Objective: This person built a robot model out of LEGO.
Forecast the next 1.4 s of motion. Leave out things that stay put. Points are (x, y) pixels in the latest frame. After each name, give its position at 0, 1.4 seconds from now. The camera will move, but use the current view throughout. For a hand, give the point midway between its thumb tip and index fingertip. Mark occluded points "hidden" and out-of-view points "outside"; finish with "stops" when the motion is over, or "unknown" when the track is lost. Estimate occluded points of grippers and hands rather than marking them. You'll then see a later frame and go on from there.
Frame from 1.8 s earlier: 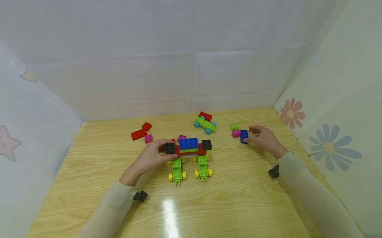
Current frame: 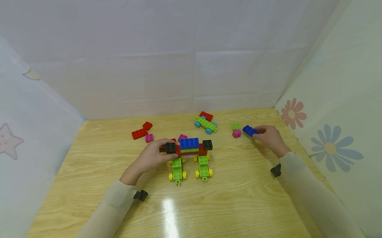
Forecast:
blue 2x4 brick: (250, 132) (221, 127)
right hand: (248, 133) (219, 128)

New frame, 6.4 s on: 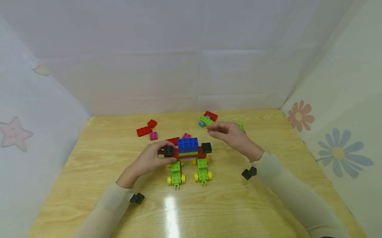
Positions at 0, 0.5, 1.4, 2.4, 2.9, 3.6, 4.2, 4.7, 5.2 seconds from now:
LEGO robot model on green bases with yellow wheels: (188, 160) (184, 162) (181, 166) (185, 166) (188, 166) (194, 172) (200, 171) (203, 170) (195, 172)
blue 2x4 brick: (188, 150) (183, 152) (181, 156) (185, 156) (188, 156) (194, 163) (201, 162) (203, 161) (196, 164)
blue 2x4 brick: (188, 143) (183, 145) (181, 149) (185, 149) (188, 149) (194, 156) (201, 155) (203, 155) (196, 157)
left hand: (170, 155) (166, 156) (164, 160) (168, 161) (171, 162) (176, 167) (182, 167) (185, 167) (178, 170)
right hand: (203, 131) (213, 123) (227, 121) (230, 128) (232, 128) (233, 128) (232, 128) (229, 130) (222, 130)

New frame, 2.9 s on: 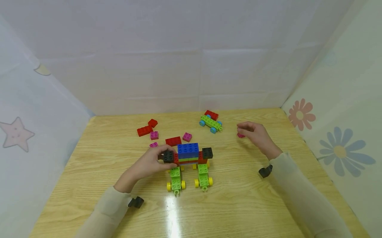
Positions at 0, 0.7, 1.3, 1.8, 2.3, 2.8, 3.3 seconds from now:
LEGO robot model on green bases with yellow wheels: (189, 165) (194, 171) (200, 170) (203, 169) (196, 172) stops
blue 2x4 brick: (189, 155) (194, 162) (201, 162) (204, 160) (196, 163) (196, 163) (196, 160)
blue 2x4 brick: (188, 148) (194, 155) (201, 154) (204, 154) (196, 156) stops
left hand: (171, 161) (177, 166) (183, 167) (185, 166) (178, 169) stops
right hand: (232, 127) (233, 127) (233, 128) (230, 129) (222, 129) (215, 120) (212, 114)

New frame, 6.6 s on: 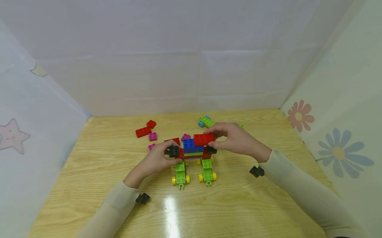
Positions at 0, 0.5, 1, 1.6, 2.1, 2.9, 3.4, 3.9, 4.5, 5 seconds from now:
LEGO robot model on green bases with yellow wheels: (193, 160) (193, 160) (193, 161) (193, 160) (193, 160) (207, 157) (211, 157) stops
blue 2x4 brick: (193, 151) (193, 151) (193, 151) (191, 151) (191, 151) (207, 148) (210, 148) stops
blue 2x4 brick: (191, 144) (191, 144) (190, 143) (190, 144) (190, 144) (205, 141) (210, 140) stops
red 2x4 brick: (204, 139) (204, 140) (204, 139) (202, 139) (203, 140) (219, 137) (223, 137) stops
left hand: (176, 157) (177, 157) (176, 157) (176, 157) (177, 156) (167, 147) (170, 139) (170, 142) (169, 144) (173, 135)
right hand: (201, 139) (201, 141) (199, 140) (188, 142) (188, 143) (204, 140) (208, 140) stops

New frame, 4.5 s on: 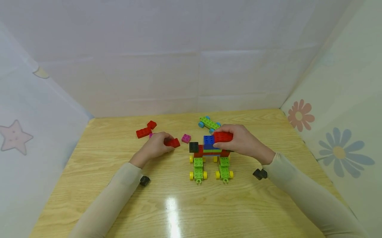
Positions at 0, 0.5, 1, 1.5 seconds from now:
LEGO robot model on green bases with yellow wheels: (211, 157) (212, 158) (209, 158) (203, 158)
blue 2x4 brick: (211, 147) (211, 148) (208, 148) (202, 148)
blue 2x4 brick: (209, 140) (210, 141) (207, 140) (201, 144)
red 2x4 brick: (223, 137) (224, 137) (220, 137) (213, 137)
red 2x4 brick: (172, 143) (176, 134) (188, 132) (192, 135)
left hand: (169, 144) (173, 136) (186, 134) (189, 137)
right hand: (209, 141) (209, 141) (205, 140) (198, 141)

